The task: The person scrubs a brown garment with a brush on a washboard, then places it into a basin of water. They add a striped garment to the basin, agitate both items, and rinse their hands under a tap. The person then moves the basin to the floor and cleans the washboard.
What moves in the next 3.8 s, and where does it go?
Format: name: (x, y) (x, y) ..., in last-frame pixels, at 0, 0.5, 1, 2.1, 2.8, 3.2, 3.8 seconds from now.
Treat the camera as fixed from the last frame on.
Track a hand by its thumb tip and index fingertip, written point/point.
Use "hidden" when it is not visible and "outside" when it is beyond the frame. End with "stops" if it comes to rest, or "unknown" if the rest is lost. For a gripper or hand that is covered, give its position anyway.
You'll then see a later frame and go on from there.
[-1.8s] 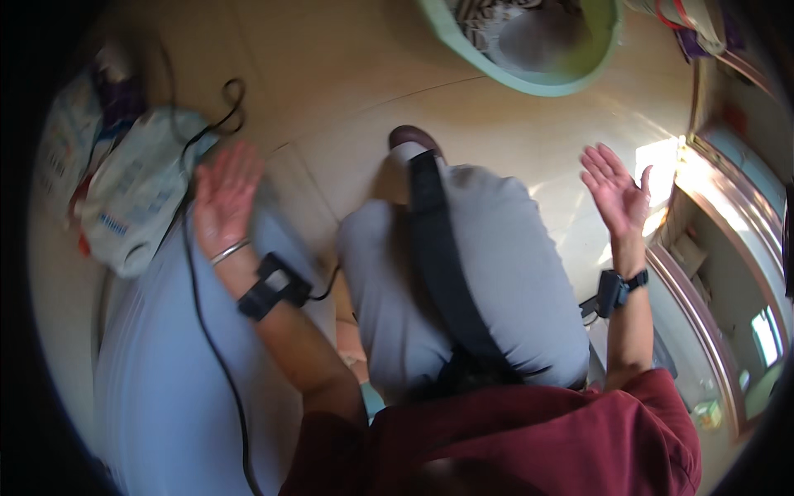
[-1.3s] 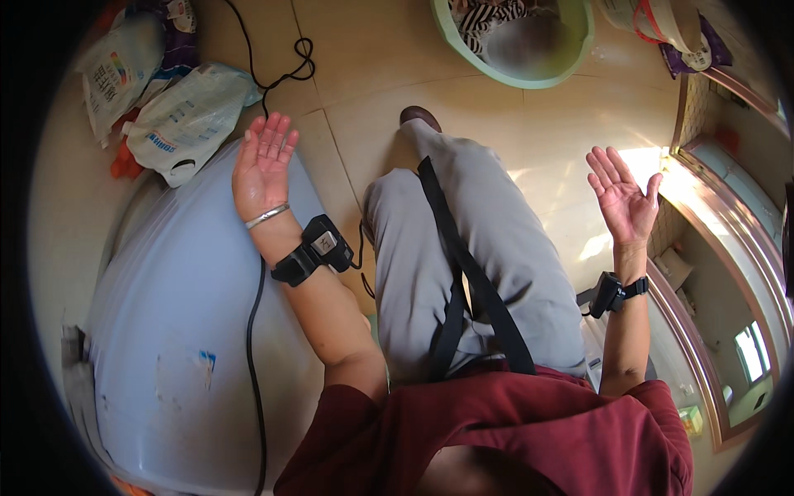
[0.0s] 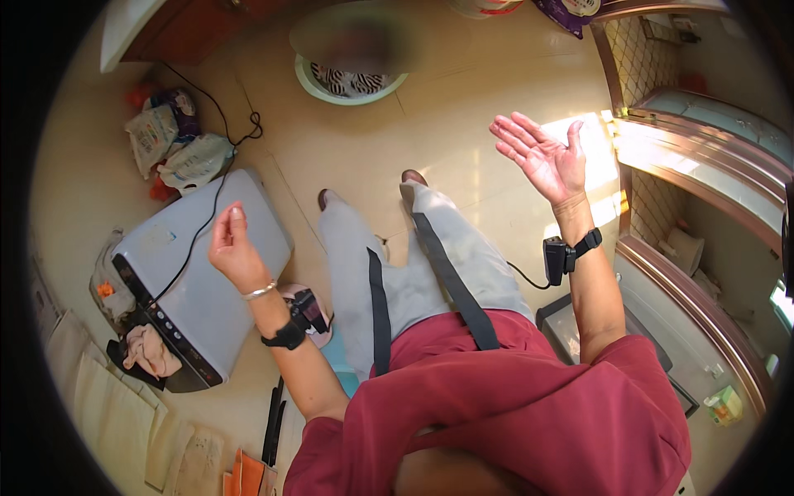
left hand: (234, 209)/(237, 204) (542, 152)/(544, 148) (681, 173)/(679, 162) (723, 73)/(719, 70) (710, 38)/(708, 36) (711, 39)/(709, 37) (714, 28)/(714, 31)
right hand: (580, 118)/(512, 113) (680, 179)/(620, 133) (724, 210)/(694, 163) (733, 100)/(731, 96) (722, 87)/(718, 84) (726, 65)/(724, 65) (717, 32)/(718, 32)

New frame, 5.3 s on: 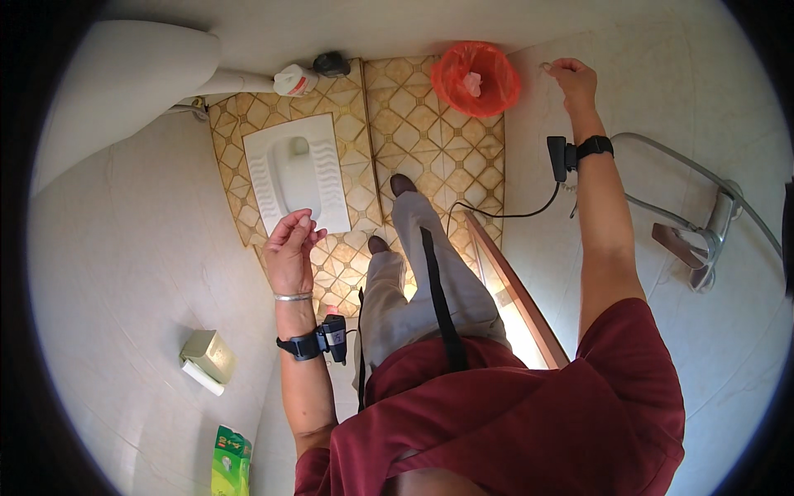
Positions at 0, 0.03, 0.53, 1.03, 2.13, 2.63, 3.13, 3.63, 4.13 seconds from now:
left hand: (303, 219)/(305, 210) (304, 219)/(306, 210) (297, 227)/(299, 219) (294, 232)/(296, 223) (287, 306)/(302, 319) (320, 404)/(335, 404) (417, 441)/(413, 432) (453, 455)/(449, 450) (468, 453)/(466, 448)
right hand: (544, 65)/(549, 63) (544, 66)/(548, 63) (546, 61)/(543, 57) (546, 61)/(542, 55) (616, 234)/(517, 188) (571, 424)/(471, 419) (513, 457)/(437, 455) (498, 474)/(455, 469) (534, 477)/(508, 466)

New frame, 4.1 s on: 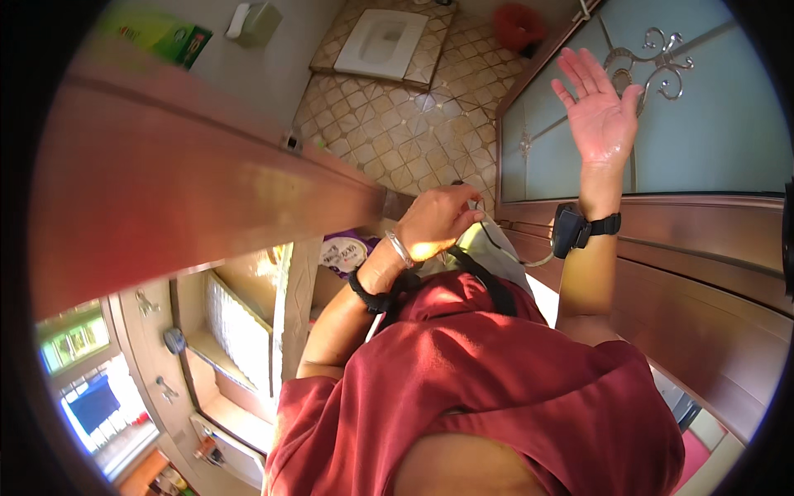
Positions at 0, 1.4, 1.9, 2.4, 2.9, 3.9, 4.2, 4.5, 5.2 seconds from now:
wooden scrub brush with white bristles: hidden (273, 247) (273, 247) (273, 247) (273, 247) (273, 247) (285, 236) (296, 228) (172, 307)
left hand: (477, 217)/(475, 200) (283, 417)/(274, 407) (271, 428)/(267, 422) (251, 414)/(248, 408) (235, 398)/(233, 392) (239, 394)/(239, 388) (242, 396)/(244, 392) (252, 398)/(252, 394) (258, 413)/(256, 407)
right hand: (642, 82)/(577, 51) (290, 322)/(295, 305) (171, 332)/(166, 301) (159, 295)/(161, 289) (171, 294)/(172, 294) (170, 283)/(171, 288) (227, 255)/(228, 247) (299, 221)/(315, 216) (189, 285)/(177, 275)

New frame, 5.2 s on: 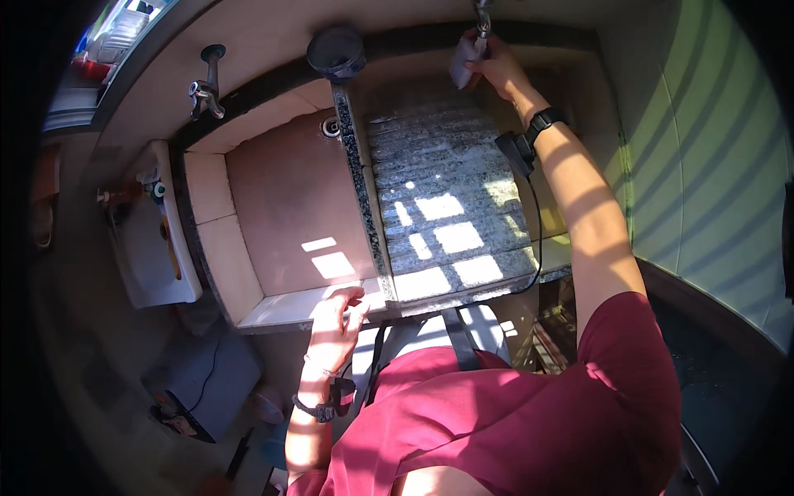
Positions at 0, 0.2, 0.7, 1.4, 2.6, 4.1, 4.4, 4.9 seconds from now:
wooden scrub brush with white bristles: (466, 60) (466, 61) (460, 72) (467, 59) (442, 161) (467, 53) (477, 59) (479, 61)
left hand: (362, 307)/(361, 294) (355, 312)/(354, 300) (346, 309)/(346, 296) (347, 303)/(344, 288) (345, 308)/(343, 294) (345, 315)/(344, 302) (344, 315)/(342, 302) (338, 313)/(336, 301)
right hand: (462, 64)/(464, 33) (478, 57)/(483, 28) (484, 50)/(487, 38) (498, 40)/(497, 33) (440, 179)/(430, 157) (492, 39)/(480, 34) (499, 51)/(478, 44) (499, 53)/(482, 47)

